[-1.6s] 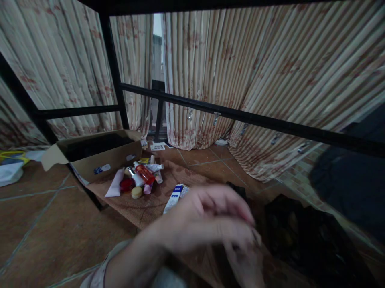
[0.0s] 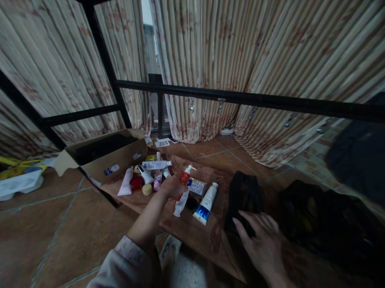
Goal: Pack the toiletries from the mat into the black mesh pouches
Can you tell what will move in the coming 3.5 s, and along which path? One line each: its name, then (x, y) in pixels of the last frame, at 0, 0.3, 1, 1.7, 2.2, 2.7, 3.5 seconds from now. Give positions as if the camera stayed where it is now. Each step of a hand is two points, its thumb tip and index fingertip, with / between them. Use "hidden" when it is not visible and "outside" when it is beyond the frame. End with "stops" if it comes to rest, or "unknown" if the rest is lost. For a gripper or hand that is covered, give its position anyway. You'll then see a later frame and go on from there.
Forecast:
orange pump bottle: (183, 179) (172, 192) (167, 193) stops
flat white tube with blue logo: (156, 165) (156, 165) (151, 164) (169, 188) (169, 188) (184, 195) (211, 208)
left hand: (185, 188)/(183, 179) (176, 192)/(173, 183) (168, 167)/(167, 164) (190, 178)/(189, 168) (172, 177)/(174, 170) unknown

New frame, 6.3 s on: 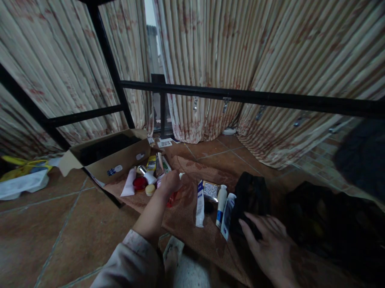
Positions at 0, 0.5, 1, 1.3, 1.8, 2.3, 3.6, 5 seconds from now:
orange pump bottle: (173, 194) (185, 198) (188, 199) (187, 200) (185, 200) hidden (179, 196) (179, 196)
slim metallic tube: (159, 163) (159, 163) (159, 163) (159, 163) (159, 163) (159, 163) (160, 162) (179, 179)
left hand: (181, 180)/(180, 178) (189, 192)/(184, 184) (197, 192)/(190, 188) (202, 194)/(192, 185) (197, 199)/(191, 189) unknown
right hand: (243, 224)/(245, 216) (243, 222)/(244, 215) (262, 220)/(262, 213) (260, 220)/(260, 213) (264, 219)/(263, 213) (262, 219)/(262, 213) stops

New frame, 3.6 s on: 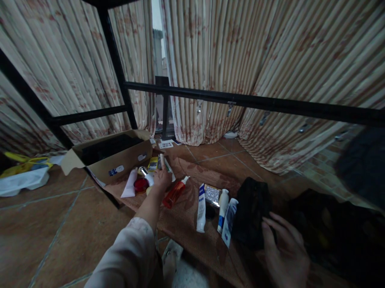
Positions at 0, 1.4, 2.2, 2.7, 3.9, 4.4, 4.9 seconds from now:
slim metallic tube: (162, 163) (189, 176) stops
round jar with pale yellow lid: (149, 191) (149, 191) (152, 191) (167, 203) (169, 192) stops
white and green toothpaste tube: (170, 170) (170, 170) (170, 170) (170, 170) (167, 168) (180, 153) (178, 180)
left hand: (170, 172)/(164, 166) (159, 172)/(159, 172) (154, 194)/(150, 190) (167, 203)/(163, 195) (174, 167)/(167, 164) (182, 163)/(178, 163) (184, 185)/(180, 181)

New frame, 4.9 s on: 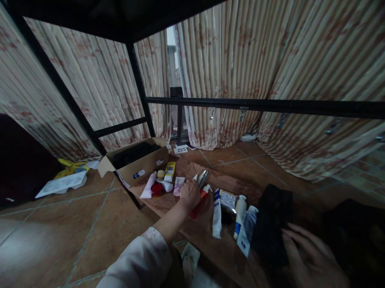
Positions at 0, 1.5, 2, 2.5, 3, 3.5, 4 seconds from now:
white and green toothpaste tube: (193, 183) (193, 194) stops
large pale pink tube: (149, 186) (149, 186) (149, 183) (152, 177) (154, 174) stops
left hand: (199, 189)/(195, 184) (180, 188)/(181, 184) (161, 192)/(155, 186) (158, 190)/(151, 181) (157, 183)/(151, 176) (169, 189)/(164, 184) (185, 188)/(182, 178)
right hand: (287, 242)/(283, 235) (281, 239)/(279, 232) (281, 239)/(279, 231) (281, 238)/(278, 231) (280, 237)/(276, 231) (282, 237)/(278, 231) (286, 237)/(280, 231)

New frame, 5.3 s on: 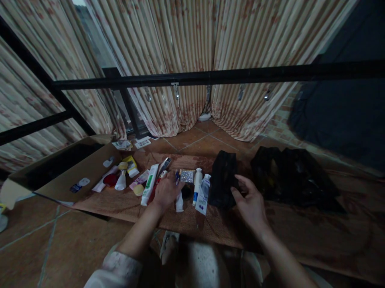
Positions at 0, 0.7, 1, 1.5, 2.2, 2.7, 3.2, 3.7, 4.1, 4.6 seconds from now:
crumpled white tube with navy band: (179, 194) (183, 182) (187, 189) (193, 197) stops
black mesh pouch: (223, 180) (222, 180) (221, 180) (221, 180) (229, 185) (230, 182) (233, 187) (231, 186) stops
left hand: (182, 183)/(176, 172) (182, 178)/(185, 179) (185, 179)/(184, 180) (205, 171)/(203, 168) (212, 184)/(215, 164) (218, 183)/(222, 167) (212, 183)/(219, 169) (208, 169)/(207, 163) (200, 174)/(199, 173) (200, 175)/(199, 174)
right hand: (233, 188)/(235, 177) (236, 188)/(235, 178) (235, 187)/(234, 179) (235, 190)/(230, 183) (252, 195)/(245, 188) (229, 211)/(220, 200) (225, 208)/(224, 206) (222, 206)/(223, 207) stops

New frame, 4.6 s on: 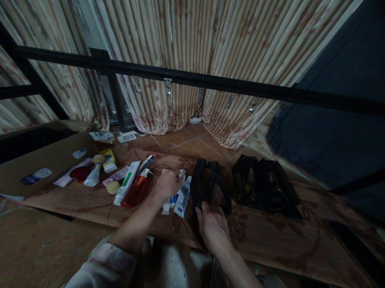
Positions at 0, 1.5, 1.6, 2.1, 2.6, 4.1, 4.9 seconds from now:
left hand: (183, 177)/(182, 176) (167, 182)/(163, 179) stops

